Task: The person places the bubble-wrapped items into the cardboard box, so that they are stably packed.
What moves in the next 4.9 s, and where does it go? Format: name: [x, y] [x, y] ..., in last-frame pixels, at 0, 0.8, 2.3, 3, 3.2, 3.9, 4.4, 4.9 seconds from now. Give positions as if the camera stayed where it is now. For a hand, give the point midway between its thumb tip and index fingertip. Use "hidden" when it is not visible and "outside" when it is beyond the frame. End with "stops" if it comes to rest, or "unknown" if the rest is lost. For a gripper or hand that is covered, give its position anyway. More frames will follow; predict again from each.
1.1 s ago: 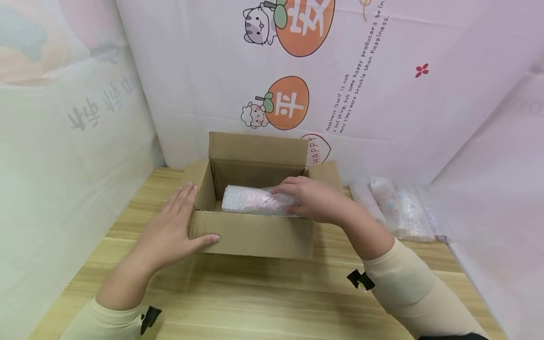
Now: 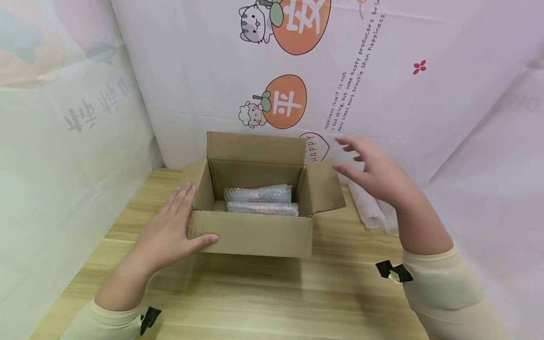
bubble-wrapped pale pink item: [366, 205] [366, 205] [364, 202] [361, 190] [361, 183] [353, 159] [346, 152] [307, 160]
right hand: [338, 153] [373, 172] [374, 206] [374, 196] [374, 191] [373, 172] [366, 165] [332, 170]

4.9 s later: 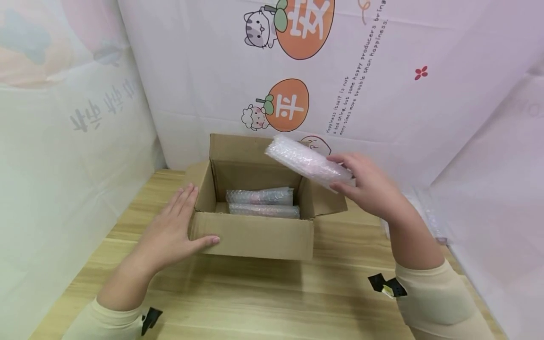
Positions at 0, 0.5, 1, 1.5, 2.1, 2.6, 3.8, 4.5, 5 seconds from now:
bubble-wrapped pale pink item: [309, 162] [276, 180] [263, 196] [262, 202] [264, 210] stops
right hand: [334, 173] [304, 189] [293, 200] [289, 205] [294, 200] [341, 169] [407, 199] [398, 219] [403, 217]

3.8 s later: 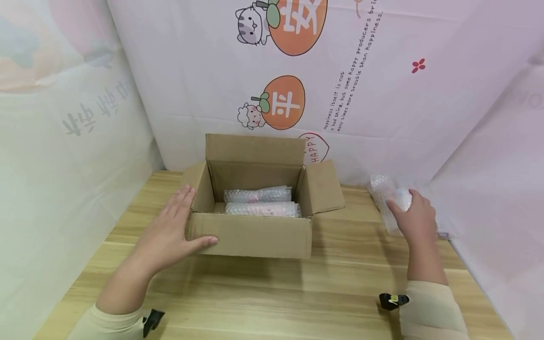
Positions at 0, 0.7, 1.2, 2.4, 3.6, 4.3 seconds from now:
bubble-wrapped peach and blue item: [384, 199] [387, 199] [384, 203] [381, 183] [331, 152] [276, 158]
right hand: [407, 194] [399, 215] [404, 213] [411, 191] [372, 161] [311, 152]

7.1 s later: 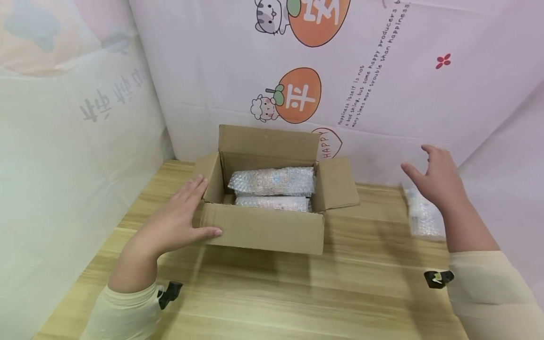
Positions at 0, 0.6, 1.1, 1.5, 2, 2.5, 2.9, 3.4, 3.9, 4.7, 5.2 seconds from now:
bubble-wrapped white and blue item: [423, 213] [423, 213] [423, 213] [423, 213] [421, 204] [421, 204] [422, 204] [419, 193] [409, 170] [357, 138] [304, 155]
right hand: [420, 153] [435, 185] [428, 207] [427, 214] [429, 219] [435, 217] [440, 212] [436, 199] [431, 177] [388, 153] [340, 164]

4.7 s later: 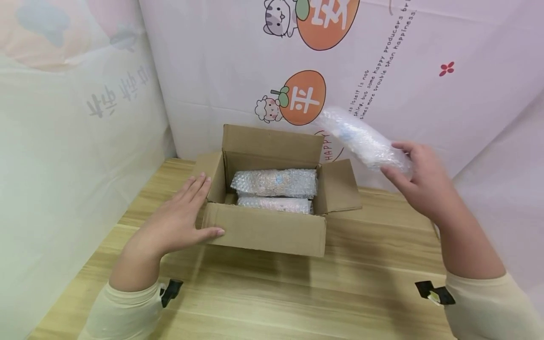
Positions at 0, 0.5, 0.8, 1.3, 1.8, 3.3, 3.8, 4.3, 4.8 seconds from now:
bubble-wrapped white and blue item: [365, 142] [312, 158] [286, 174] [272, 194] stops
right hand: [392, 157] [344, 167] [318, 179] [297, 194] [293, 192] [338, 175] [402, 171] [447, 181] [465, 200]

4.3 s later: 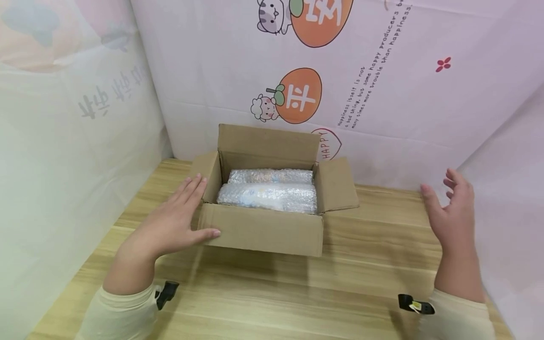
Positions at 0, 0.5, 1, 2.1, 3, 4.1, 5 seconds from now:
bubble-wrapped lavender item: [440, 215] [440, 215] [440, 215] [439, 211] [433, 194] [377, 161] [299, 156]
right hand: [444, 178] [463, 196] [457, 211] [452, 228] [446, 207] [402, 173] [334, 162]

